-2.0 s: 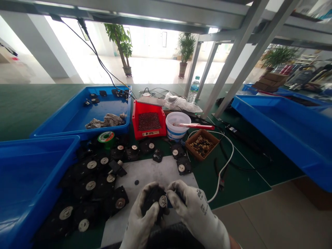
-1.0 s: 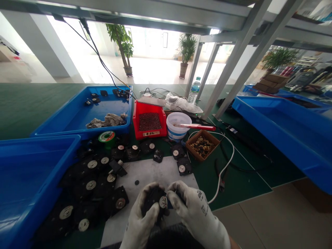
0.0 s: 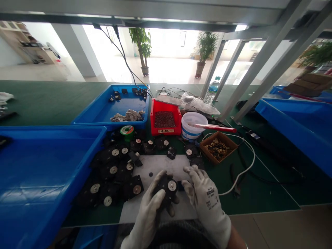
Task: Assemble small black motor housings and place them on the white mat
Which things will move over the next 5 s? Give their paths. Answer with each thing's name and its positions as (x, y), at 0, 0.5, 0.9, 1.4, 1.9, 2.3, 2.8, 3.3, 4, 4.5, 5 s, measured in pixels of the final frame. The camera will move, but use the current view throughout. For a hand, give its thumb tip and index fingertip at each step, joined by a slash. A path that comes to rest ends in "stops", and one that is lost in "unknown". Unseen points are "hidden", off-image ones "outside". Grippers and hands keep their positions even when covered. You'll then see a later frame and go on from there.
black motor housing with metal hub: (168, 190) (167, 224) (171, 230) (165, 233) (160, 226) (157, 219) (153, 207) (147, 198) (153, 196) stops
small blue hand tool: (181, 185) (172, 195) stops
left hand: (164, 186)/(163, 173) (165, 194)/(175, 201) (164, 196)/(188, 223) (176, 223)/(178, 207) (149, 194)/(179, 203) (145, 191)/(173, 200) (148, 197)/(155, 187) (137, 191)/(144, 176) (150, 194)/(147, 188) (149, 197)/(146, 190) (151, 201)/(148, 192)
right hand: (185, 179)/(184, 170) (162, 233)/(179, 218) (174, 231)/(185, 233) (165, 230)/(180, 230) (161, 228)/(175, 224) (159, 222)/(173, 218) (162, 168)/(170, 171) (154, 186)/(150, 185) (159, 186)/(157, 187) (160, 188)/(157, 187) (162, 189)/(157, 187)

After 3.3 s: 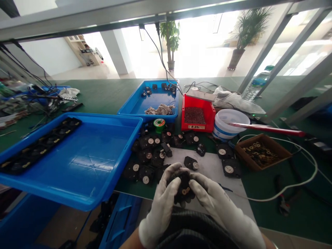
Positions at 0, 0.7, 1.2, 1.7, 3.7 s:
black motor housing with metal hub: (183, 186) (188, 186) (188, 186) (188, 188) (194, 182)
left hand: (175, 177)/(179, 166) (186, 183)/(181, 177) (185, 186)/(181, 179) (187, 190)/(183, 181) (200, 187)/(191, 181)
right hand: (190, 177)/(184, 176) (198, 178)/(190, 179) (198, 180)/(191, 179) (197, 181)/(190, 179) (213, 181)/(202, 174)

